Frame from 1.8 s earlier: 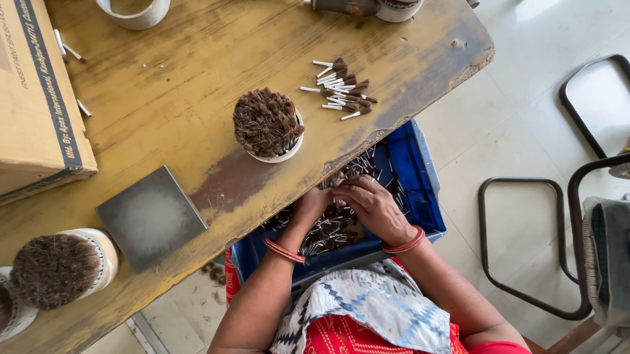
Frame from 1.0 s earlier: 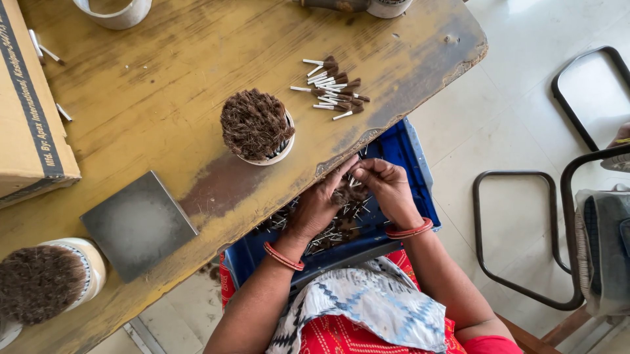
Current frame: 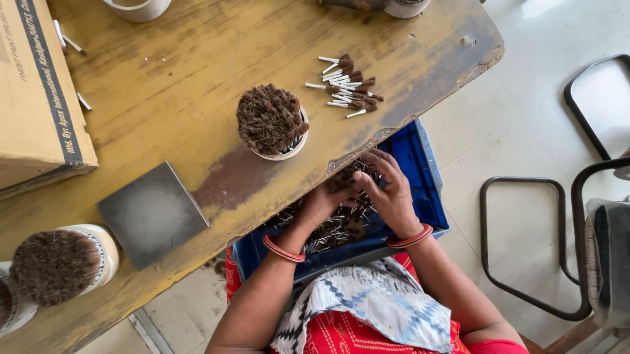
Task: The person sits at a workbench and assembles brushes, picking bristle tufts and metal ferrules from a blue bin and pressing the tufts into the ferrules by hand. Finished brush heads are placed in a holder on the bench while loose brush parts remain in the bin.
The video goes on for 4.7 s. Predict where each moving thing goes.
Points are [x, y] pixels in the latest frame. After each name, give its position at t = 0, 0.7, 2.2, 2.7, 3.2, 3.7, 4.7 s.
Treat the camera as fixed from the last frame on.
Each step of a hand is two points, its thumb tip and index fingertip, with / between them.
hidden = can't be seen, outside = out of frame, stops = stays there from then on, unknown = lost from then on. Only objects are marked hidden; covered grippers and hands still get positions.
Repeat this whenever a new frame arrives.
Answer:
bunch of brown bristle tufts with metal ferrules: [342, 180] [333, 183] [342, 180] [343, 179] [352, 189] [350, 180] [334, 192]
left hand: [353, 183]/[354, 173] [324, 164]/[340, 161] [354, 184]/[353, 171] [357, 184]/[357, 175] [358, 193]/[353, 161] [365, 196]/[358, 162] [337, 171]/[339, 164]
right hand: [354, 178]/[356, 164] [341, 200]/[328, 189] [432, 158]/[432, 156] [414, 166]/[410, 164] [351, 183]/[348, 174] [366, 168]/[363, 163] [340, 200]/[339, 175]

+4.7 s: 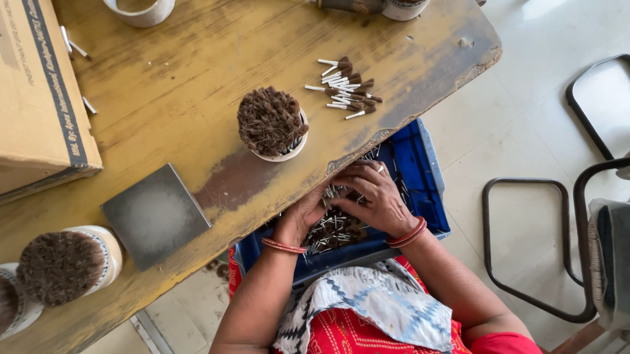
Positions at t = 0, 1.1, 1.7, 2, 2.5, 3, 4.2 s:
bunch of brown bristle tufts with metal ferrules: [335, 193] [344, 187] [336, 182] [335, 182] [332, 190] [340, 180] [343, 177]
left hand: [338, 172]/[340, 165] [344, 179]/[349, 168] [351, 188]/[350, 167] [351, 191]/[349, 172] [336, 170]/[340, 162] [343, 181]/[344, 166] [342, 181]/[343, 168]
right hand: [339, 200]/[338, 175] [356, 183]/[352, 173] [348, 190]/[341, 179] [346, 190]/[339, 176] [349, 194]/[340, 179] [350, 188]/[346, 176] [352, 190]/[348, 178]

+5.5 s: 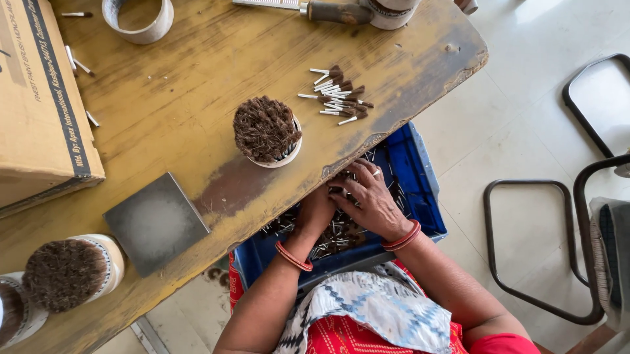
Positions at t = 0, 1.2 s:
left hand: [338, 189]/[336, 173] [320, 175]/[330, 171]
right hand: [336, 198]/[332, 185] [335, 213]/[324, 206]

